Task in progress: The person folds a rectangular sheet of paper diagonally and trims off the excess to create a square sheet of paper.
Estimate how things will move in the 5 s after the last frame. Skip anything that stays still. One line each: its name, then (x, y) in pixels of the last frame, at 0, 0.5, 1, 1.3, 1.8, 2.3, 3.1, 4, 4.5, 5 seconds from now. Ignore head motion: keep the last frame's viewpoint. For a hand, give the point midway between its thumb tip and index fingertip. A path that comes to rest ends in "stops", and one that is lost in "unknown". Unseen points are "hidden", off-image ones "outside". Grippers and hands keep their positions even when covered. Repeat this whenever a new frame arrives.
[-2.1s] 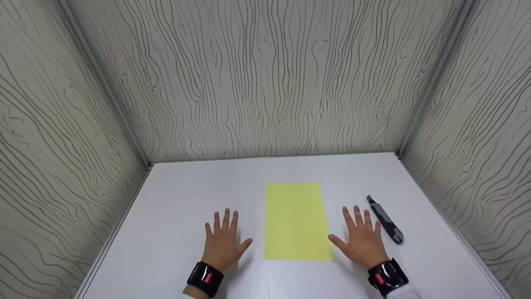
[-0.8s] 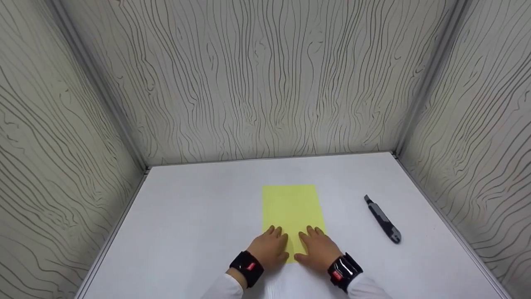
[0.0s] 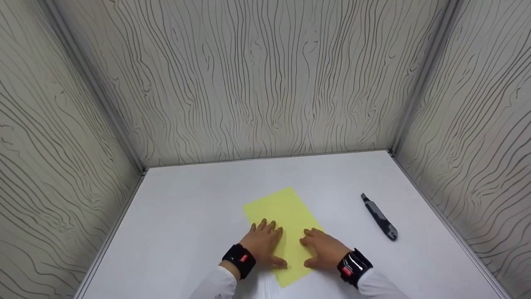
left hand: (291, 253) (292, 257) (293, 258) (291, 256) (292, 256) (291, 255) (287, 260) (279, 250) stops
right hand: (310, 261) (321, 263) (319, 260) (316, 260) (312, 267) (312, 268) (312, 264) (312, 248) (317, 254) (317, 255)

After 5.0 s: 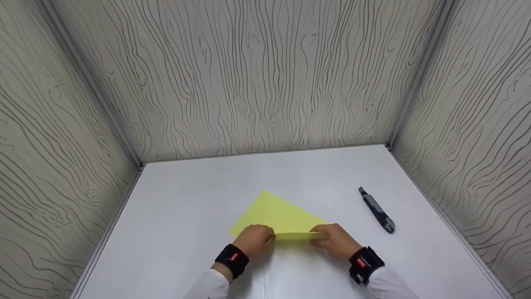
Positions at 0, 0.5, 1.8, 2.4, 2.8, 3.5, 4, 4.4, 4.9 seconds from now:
left hand: (276, 246) (283, 244) (297, 238) stops
right hand: (316, 248) (320, 243) (312, 235) (309, 232) (304, 242) (300, 252) (314, 242) stops

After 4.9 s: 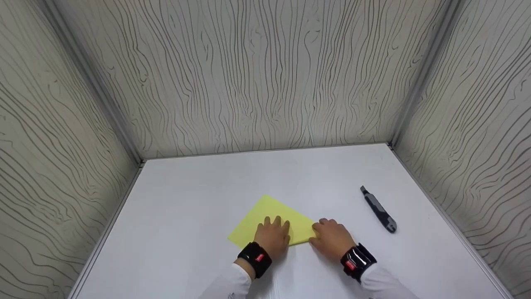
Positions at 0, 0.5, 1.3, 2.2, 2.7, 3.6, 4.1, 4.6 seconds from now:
left hand: (294, 236) (294, 237) (295, 238) (294, 238) (295, 238) (285, 242) (283, 244) (283, 247)
right hand: (317, 242) (307, 242) (303, 238) (307, 238) (307, 238) (311, 239) stops

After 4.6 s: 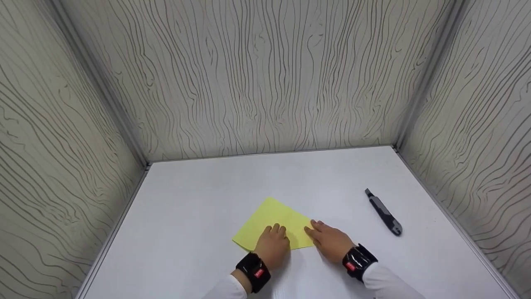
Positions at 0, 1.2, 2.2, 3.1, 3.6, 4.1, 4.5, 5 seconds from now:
yellow sheet of paper: (282, 220) (282, 224) (283, 225) (283, 225) (288, 224) (296, 232) (299, 235) (299, 236)
left hand: (287, 250) (303, 259) (306, 262) (307, 262) (306, 258) (305, 266) (304, 269) (293, 241)
right hand: (316, 241) (314, 250) (326, 258) (345, 256) (347, 259) (323, 250) (316, 242) (317, 243)

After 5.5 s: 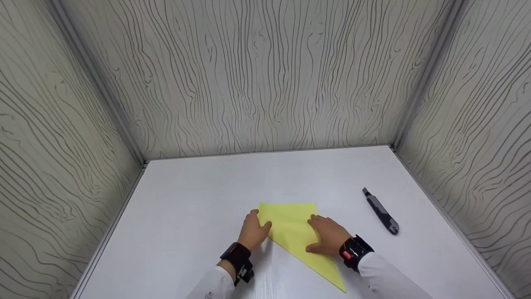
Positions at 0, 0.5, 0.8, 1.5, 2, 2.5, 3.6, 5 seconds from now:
yellow sheet of paper: (298, 234) (298, 233) (298, 232) (300, 225) (299, 221) (305, 224) (309, 230) (305, 235)
left hand: (270, 223) (276, 228) (277, 230) (277, 221) (276, 217) (274, 220) (274, 212) (285, 227)
right hand: (314, 242) (314, 242) (315, 242) (319, 216) (318, 215) (322, 211) (325, 217) (324, 216)

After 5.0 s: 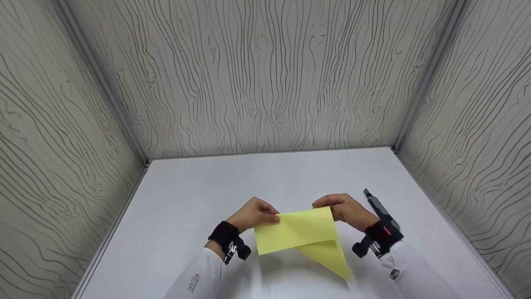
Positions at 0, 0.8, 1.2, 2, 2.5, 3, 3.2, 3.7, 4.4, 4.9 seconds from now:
yellow sheet of paper: (306, 235) (307, 236) (306, 232) (306, 233) (303, 234) (299, 232) stops
left hand: (287, 226) (291, 224) (292, 221) (292, 223) (297, 221) (292, 220) (291, 220) (286, 218) (278, 220) (275, 217)
right hand: (325, 216) (311, 223) (305, 220) (307, 222) (303, 222) (311, 221) (312, 221) (315, 219) (318, 216) (322, 216)

